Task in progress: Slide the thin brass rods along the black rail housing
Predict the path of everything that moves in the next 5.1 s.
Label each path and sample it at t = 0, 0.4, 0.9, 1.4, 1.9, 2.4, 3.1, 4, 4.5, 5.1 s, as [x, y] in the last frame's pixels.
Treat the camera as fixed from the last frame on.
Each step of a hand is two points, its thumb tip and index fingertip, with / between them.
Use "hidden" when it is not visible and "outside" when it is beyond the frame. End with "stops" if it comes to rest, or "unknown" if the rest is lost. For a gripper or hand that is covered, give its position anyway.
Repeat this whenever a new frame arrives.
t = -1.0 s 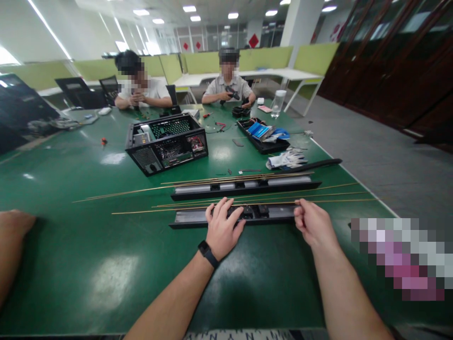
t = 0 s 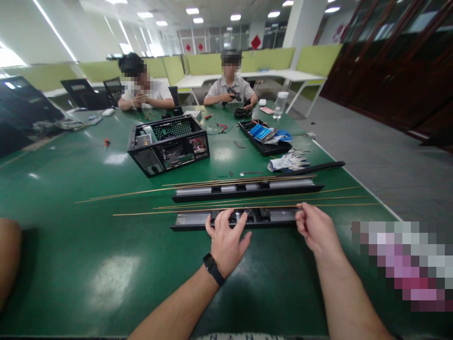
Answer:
thin brass rod: [246, 208] [245, 209] [245, 209] [245, 208] [245, 208] [245, 208] [245, 208] [244, 209] [232, 209] [228, 209]
left hand: [249, 232]/[247, 215] [251, 236]/[247, 214] [254, 241]/[253, 217] [255, 242]/[256, 220] [256, 243]/[257, 220] [258, 245]/[258, 219] [264, 249]/[258, 219] stops
right hand: [300, 202]/[299, 205] [300, 202]/[300, 206] [300, 201]/[299, 205] [300, 202]/[299, 206] [299, 201]/[299, 205] [300, 202]/[299, 206] [300, 202]/[299, 205] [299, 202]/[299, 206] [287, 202]/[284, 206] [286, 203]/[285, 206]

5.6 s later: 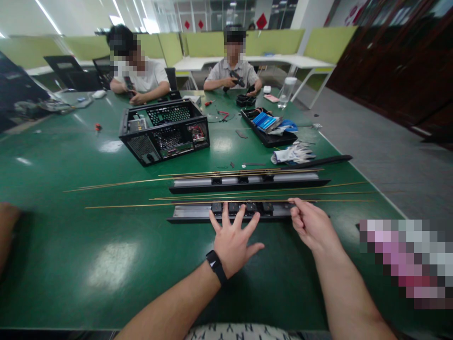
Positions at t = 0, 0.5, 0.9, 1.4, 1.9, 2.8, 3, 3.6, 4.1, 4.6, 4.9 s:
right hand: [293, 198]/[291, 200] [300, 198]/[298, 199] [290, 198]/[287, 200] [289, 198]/[286, 200] [300, 198]/[297, 199] stops

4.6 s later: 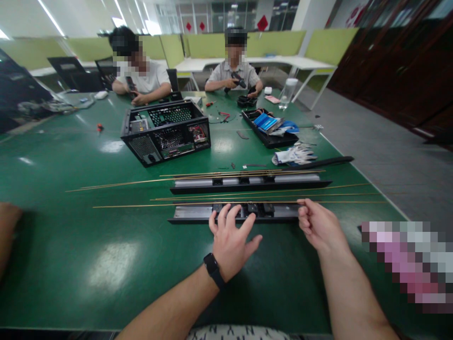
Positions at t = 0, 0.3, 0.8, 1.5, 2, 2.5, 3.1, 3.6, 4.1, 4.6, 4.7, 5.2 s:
left hand: [260, 234]/[255, 216] [248, 221]/[242, 202] [244, 215]/[241, 198] [257, 216]/[248, 202] [257, 214]/[248, 202] [257, 215]/[249, 201] [261, 231]/[253, 204] [259, 234]/[251, 210] stops

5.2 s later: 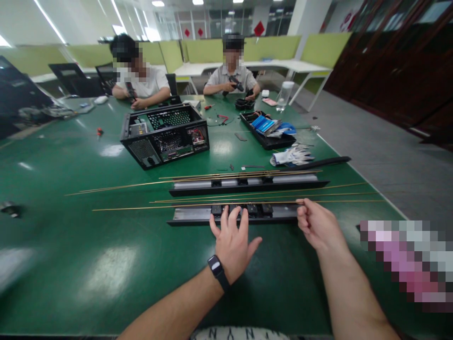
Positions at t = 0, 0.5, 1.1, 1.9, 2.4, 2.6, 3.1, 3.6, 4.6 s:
left hand: [260, 236]/[247, 211] [263, 240]/[253, 210] [269, 245]/[262, 214] stops

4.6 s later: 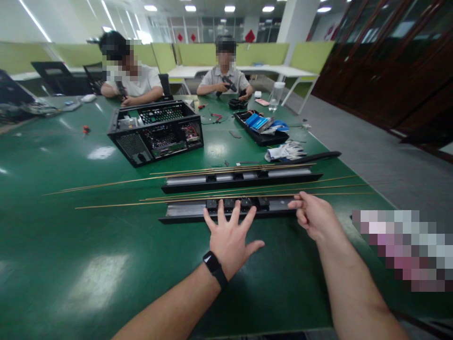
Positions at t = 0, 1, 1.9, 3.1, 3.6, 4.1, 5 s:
thin brass rod: [226, 197] [219, 198] [214, 199] [202, 199] [199, 200] [197, 201] [188, 201]
right hand: [299, 193]/[297, 196] [290, 192]/[287, 195] [284, 190]/[282, 196] [285, 192]/[282, 194] [281, 192]/[280, 195] stops

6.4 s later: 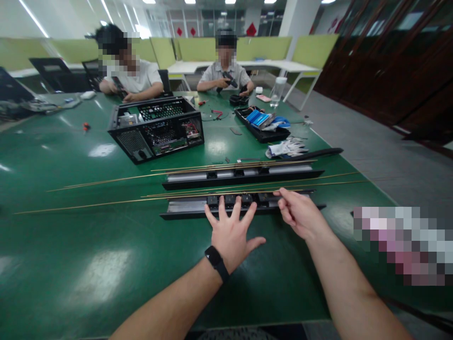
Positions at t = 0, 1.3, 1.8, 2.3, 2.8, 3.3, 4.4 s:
right hand: [281, 188]/[277, 192] [282, 187]/[277, 191] [283, 186]/[278, 185] [280, 188]/[276, 190] [282, 185]/[275, 190] [283, 185]/[278, 190] [291, 183]/[286, 188]

